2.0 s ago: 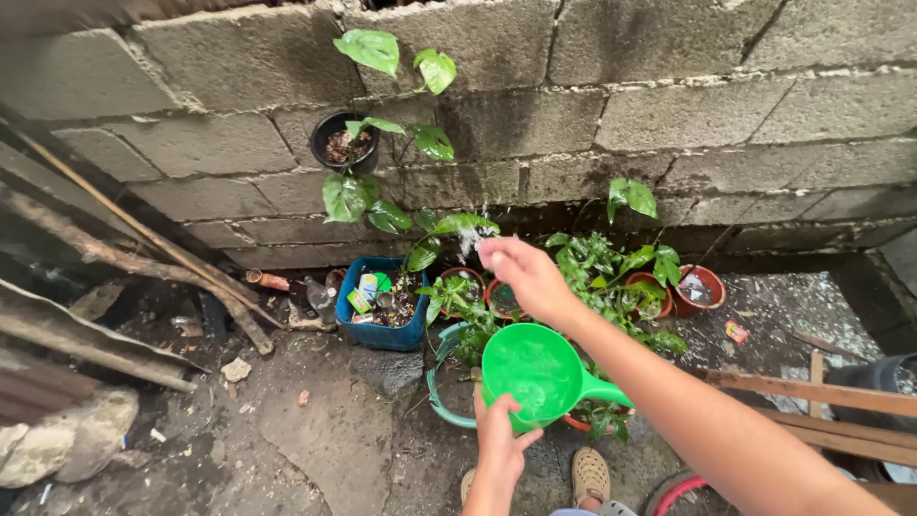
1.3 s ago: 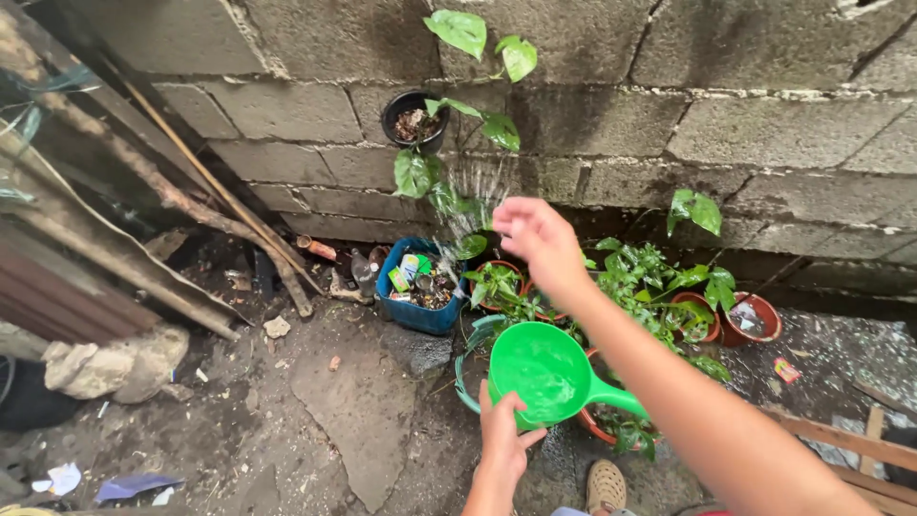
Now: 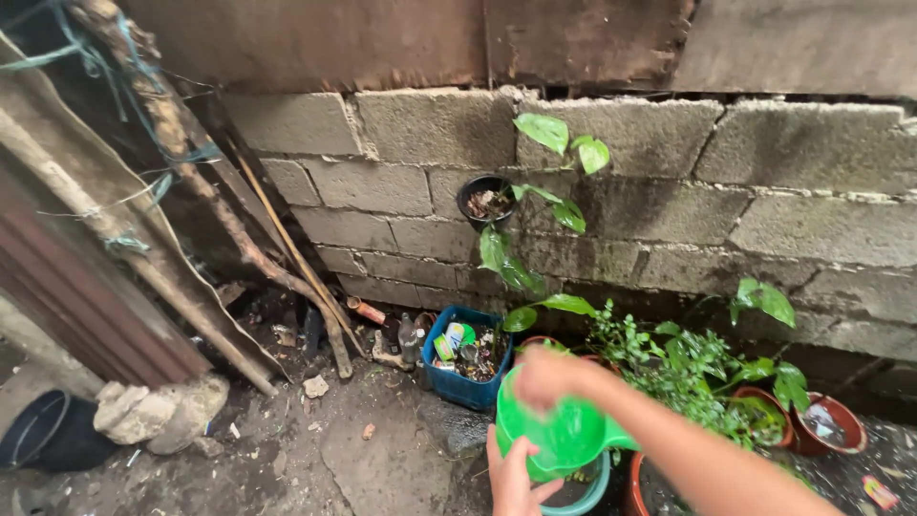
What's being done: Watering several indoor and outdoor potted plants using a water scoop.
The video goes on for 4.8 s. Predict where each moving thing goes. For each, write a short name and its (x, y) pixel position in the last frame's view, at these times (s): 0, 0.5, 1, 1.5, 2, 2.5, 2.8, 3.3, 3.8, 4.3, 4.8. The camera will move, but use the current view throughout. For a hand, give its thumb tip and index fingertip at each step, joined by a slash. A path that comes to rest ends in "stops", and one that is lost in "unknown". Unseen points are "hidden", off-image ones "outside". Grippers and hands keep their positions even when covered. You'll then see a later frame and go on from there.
green plastic water scoop: (553, 424) (529, 402) (529, 400) (557, 412) (561, 378) (551, 387) (550, 394) (585, 451) (633, 446) (602, 449) (466, 442)
left hand: (530, 441)/(495, 424) (511, 424)/(474, 407) (513, 425)/(487, 406) (547, 436)/(517, 399) (539, 400)/(508, 378) (526, 407)/(494, 383) (526, 416)/(497, 388) (557, 470)/(527, 433) (611, 472)/(574, 433) (589, 487)/(545, 449) (453, 482)/(416, 449)
right hand: (526, 393)/(532, 403) (522, 393)/(533, 394) (512, 248)/(515, 234) (543, 426)/(554, 437) (550, 330)/(549, 330) (572, 220)/(565, 216) (540, 364)/(535, 364) (587, 364)/(585, 357) (660, 431)/(654, 419) (621, 442)/(613, 426) (473, 447)/(472, 428)

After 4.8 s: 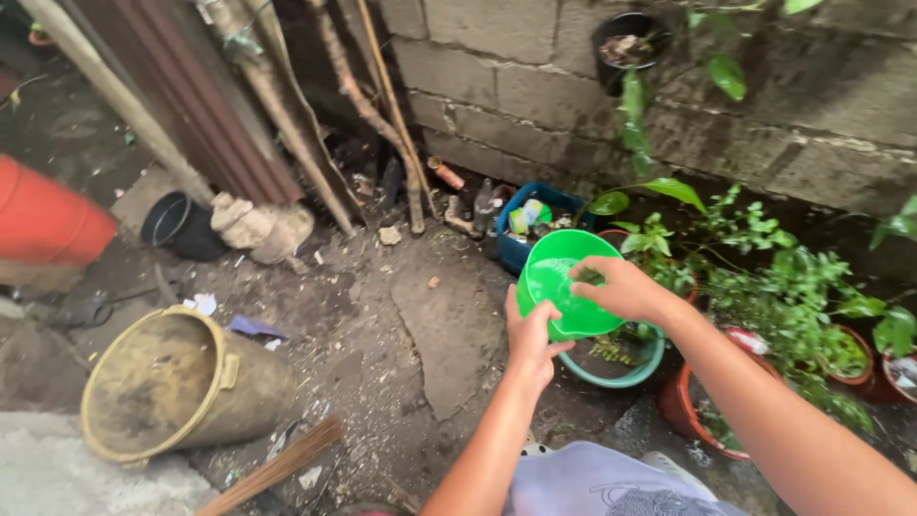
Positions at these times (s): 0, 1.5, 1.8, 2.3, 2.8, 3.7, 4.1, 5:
green plastic water scoop: (570, 284) (629, 337) (571, 311) (588, 333) (559, 311) (687, 339) (705, 321) (718, 349)
left hand: (555, 312)/(514, 283) (608, 355)/(562, 323) (555, 330)/(513, 302) (573, 350)/(531, 316) (540, 330)/(496, 298) (660, 349)/(620, 311) (679, 332)/(633, 294) (692, 360)/(645, 318)
right hand: (575, 290)/(573, 276) (682, 247)/(678, 259) (674, 261)/(670, 257) (561, 363)/(569, 366) (705, 230)/(699, 230) (653, 327)/(657, 353) outside (653, 366)/(654, 377)

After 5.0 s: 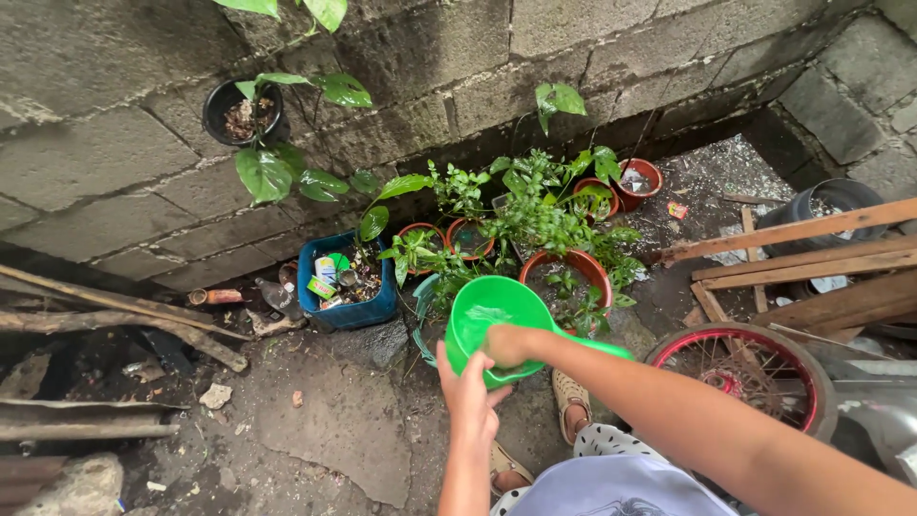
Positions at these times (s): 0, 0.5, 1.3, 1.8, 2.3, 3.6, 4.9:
green plastic water scoop: (500, 327) (455, 321) (442, 362) (388, 382) (396, 393) (431, 382) (280, 378)
left hand: (487, 360)/(441, 341) (443, 357)/(399, 347) (437, 400)/(392, 395) (382, 424)/(337, 422) (390, 437)/(347, 427) (422, 425)/(383, 410) (273, 417)/(237, 428)
right hand: (483, 361)/(491, 366) (412, 125)/(399, 104) (422, 391)/(442, 401) (294, 162)/(283, 155) (410, 403)/(423, 399) (432, 394)/(430, 378) (258, 259)/(255, 249)

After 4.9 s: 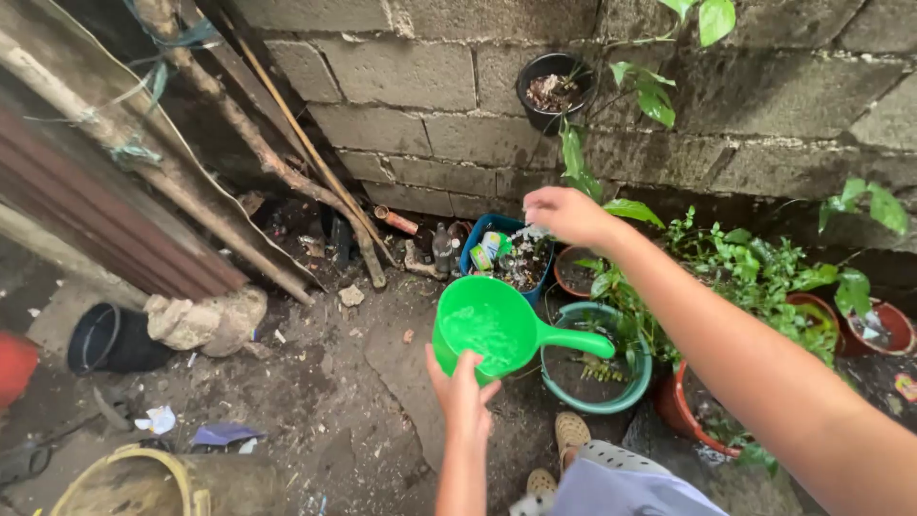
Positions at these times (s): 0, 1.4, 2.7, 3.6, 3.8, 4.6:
green plastic water scoop: (487, 325) (492, 246) (560, 276) (372, 304) (370, 304) (580, 315)
left hand: (475, 356)/(429, 344) (466, 265)/(440, 243) (526, 290)/(506, 259) (355, 336)/(328, 320) (353, 336)/(327, 320) (545, 323)/(525, 285)
right hand: (528, 218)/(523, 207) (570, 14)/outside (621, 247)/(631, 237) (383, 320)/(385, 303) (382, 322)/(384, 305) (615, 263)/(607, 282)

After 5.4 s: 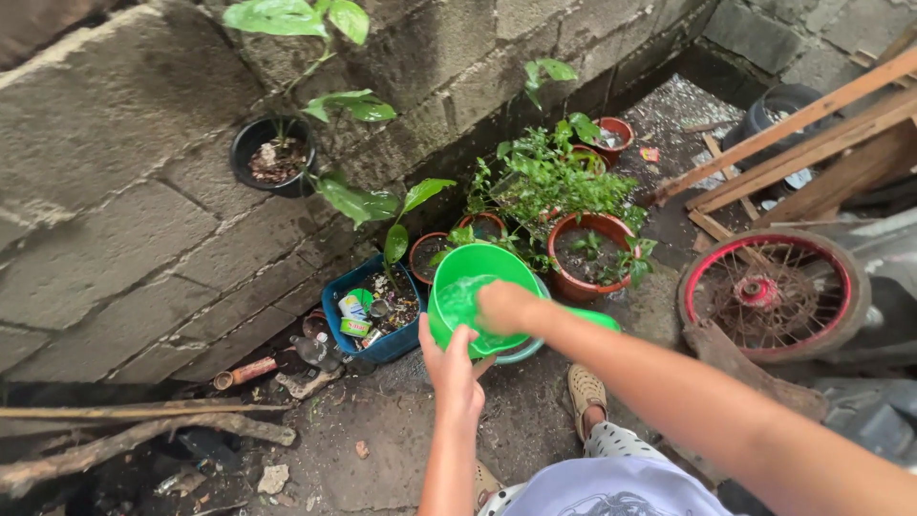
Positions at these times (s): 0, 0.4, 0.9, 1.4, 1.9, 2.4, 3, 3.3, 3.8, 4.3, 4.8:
green plastic water scoop: (484, 298) (523, 288) (536, 265) (522, 296) (538, 287) (536, 294) (512, 310) (499, 290) (501, 316) (459, 312) (445, 322)
left hand: (469, 332)/(425, 314) (508, 312)/(460, 289) (526, 284)/(476, 265) (506, 309)/(462, 295) (525, 297)/(477, 285) (523, 310)/(477, 294) (493, 320)/(451, 310) (481, 305)/(438, 301) (488, 329)/(444, 316) (435, 332)/(404, 330) (424, 346)/(392, 346)
right hand: (479, 320)/(487, 315) (497, 260)/(508, 279) (615, 164)/(614, 157) (493, 324)/(503, 340) (623, 201)/(627, 222) (540, 303)/(540, 303) (492, 225)/(501, 252) (567, 114)/(569, 86) (483, 355)/(488, 354) (454, 148)/(461, 188) (449, 316)/(443, 305)

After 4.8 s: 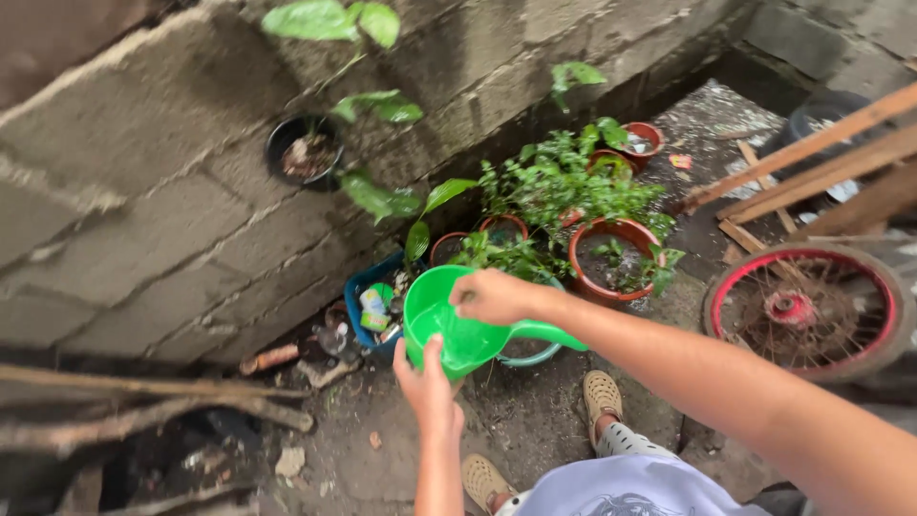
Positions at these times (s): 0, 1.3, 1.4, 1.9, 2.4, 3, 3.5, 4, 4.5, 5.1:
green plastic water scoop: (457, 318) (299, 470) (316, 437) (444, 335) (403, 334) (443, 343) (457, 337) (463, 326) (475, 343) (457, 331)
left hand: (434, 340)/(405, 339) (298, 509)/outside (310, 480)/(275, 488) (424, 362)/(395, 354) (388, 362)/(351, 364) (436, 368)/(388, 358) (440, 356)/(403, 353) (448, 343)/(408, 336) (455, 357)/(419, 351) (438, 347)/(407, 350)
right hand: (461, 312)/(456, 301) (336, 465)/(326, 449) (346, 444)/(334, 430) (433, 353)/(446, 368) (484, 226)/(502, 233) (455, 365)/(452, 352) (463, 270)/(479, 286) (481, 265)/(480, 260) (472, 364)/(479, 374) (485, 225)/(482, 217)

